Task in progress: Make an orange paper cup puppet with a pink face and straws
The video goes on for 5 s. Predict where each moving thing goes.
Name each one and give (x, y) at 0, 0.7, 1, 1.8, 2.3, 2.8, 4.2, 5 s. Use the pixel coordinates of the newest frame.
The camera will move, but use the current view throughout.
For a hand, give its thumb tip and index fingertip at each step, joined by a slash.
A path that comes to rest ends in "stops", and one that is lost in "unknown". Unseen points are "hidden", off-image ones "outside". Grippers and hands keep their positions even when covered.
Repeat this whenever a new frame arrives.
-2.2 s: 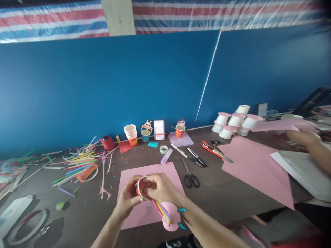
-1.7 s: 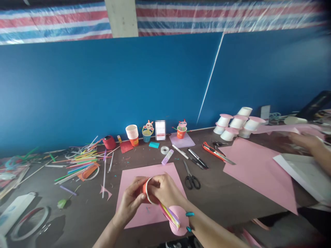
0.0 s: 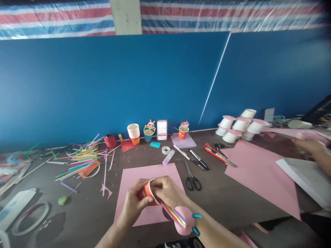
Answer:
orange paper cup puppet with pink face and straws: (151, 192) (148, 198) (147, 205) (151, 211) stops
left hand: (154, 197)/(154, 182) (144, 203)/(150, 183) (145, 206)/(153, 190) (148, 215)/(153, 195) (144, 213)/(151, 198) (145, 214)/(151, 193) (148, 219)/(150, 199) (145, 214)/(150, 193)
right hand: (151, 190)/(144, 194) (152, 183)/(147, 182) (149, 190)/(149, 190) (148, 199)/(150, 194) (150, 193)/(147, 188) (149, 193)/(148, 191) (153, 197)/(152, 197) (153, 192)/(152, 192)

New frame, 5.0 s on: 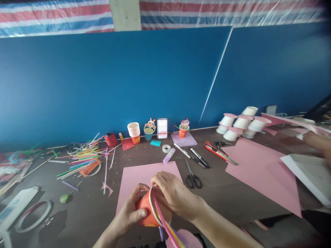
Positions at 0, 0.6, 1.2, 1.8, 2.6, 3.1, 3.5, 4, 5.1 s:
orange paper cup puppet with pink face and straws: (152, 209) (150, 210) (150, 209) (151, 208) (154, 209) (151, 190) (152, 191) stops
left hand: (146, 211)/(150, 191) (140, 209)/(147, 190) (143, 208)/(148, 192) (143, 211)/(147, 193) (148, 190)/(151, 193) (143, 182)/(144, 183) (146, 185)/(147, 188) (146, 186)/(146, 191) (152, 201)/(148, 178)
right hand: (153, 190)/(153, 190) (151, 195)/(147, 193) (153, 190)/(153, 193) (152, 196)/(155, 196) (154, 191)/(154, 192) (160, 191)/(158, 184) (158, 191)/(155, 189) (154, 202)/(154, 190) (164, 196)/(155, 189)

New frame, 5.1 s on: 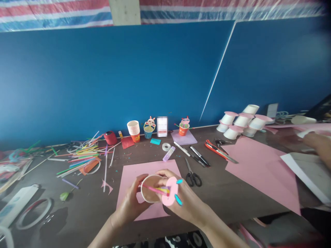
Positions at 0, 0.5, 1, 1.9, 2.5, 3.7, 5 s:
left hand: (152, 199)/(148, 176) (152, 200)/(149, 177) (149, 193)/(150, 182) (144, 184)/(144, 185) (141, 185)/(143, 189) (149, 203)/(143, 179) (147, 205)/(142, 176)
right hand: (164, 194)/(154, 188) (161, 192)/(152, 192) (160, 189)/(155, 184) (156, 181)/(155, 180) (156, 186)/(156, 187) (157, 185)/(150, 184) (158, 189)/(154, 191)

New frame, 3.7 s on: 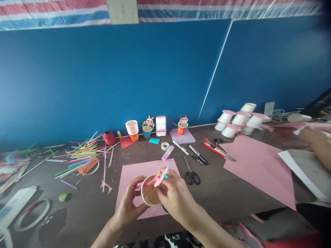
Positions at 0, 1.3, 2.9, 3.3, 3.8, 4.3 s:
orange paper cup puppet with pink face and straws: (152, 191) (150, 193) (149, 179) (159, 185) (161, 189) (155, 186)
left hand: (147, 202)/(142, 178) (146, 204)/(141, 176) (141, 189)/(139, 172) (152, 196)/(146, 178) (154, 200)/(148, 181) (145, 194)/(144, 181)
right hand: (156, 184)/(149, 183) (156, 188)/(153, 190) (151, 173)/(151, 174) (161, 183)/(157, 178) (161, 184)/(157, 182) (161, 181)/(155, 178)

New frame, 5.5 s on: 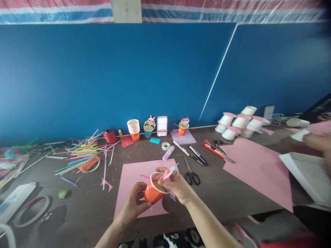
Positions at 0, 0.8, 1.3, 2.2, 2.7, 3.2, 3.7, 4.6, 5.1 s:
orange paper cup puppet with pink face and straws: (156, 188) (154, 183) (154, 183) (153, 183) (149, 180) (147, 180) (147, 180) (156, 182) (154, 182)
left hand: (152, 202)/(148, 184) (152, 192)/(150, 177) (156, 189)/(153, 177) (154, 189)/(152, 172) (147, 180)/(145, 168) (146, 182)/(144, 168) (143, 176)/(146, 169) (155, 186)/(153, 174) (156, 187)/(153, 173)
right hand: (159, 181)/(157, 176) (154, 176)/(154, 178) (153, 175)/(153, 175) (155, 171)/(151, 168) (162, 177)/(158, 177) (160, 179)/(157, 181) (160, 176)/(154, 174) (154, 168)/(152, 169) (154, 172)/(155, 169)

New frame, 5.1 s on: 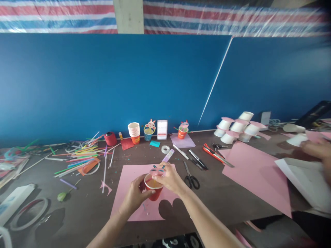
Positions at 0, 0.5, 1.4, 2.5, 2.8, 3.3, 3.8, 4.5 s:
orange paper cup puppet with pink face and straws: (154, 185) (141, 168) (151, 176) (155, 189) (152, 190) (154, 188) (154, 184) (154, 185)
left hand: (155, 190)/(153, 176) (135, 166)/(138, 169) (142, 172)/(141, 164) (145, 182)/(148, 173) (142, 184)/(145, 175) (147, 178)/(149, 181) (150, 185)/(150, 181) (152, 193)/(151, 174)
right hand: (153, 175)/(155, 172) (159, 178)/(158, 183) (158, 189)/(157, 193) (160, 176)/(159, 169) (155, 178)/(151, 175) (151, 175)/(150, 174) stops

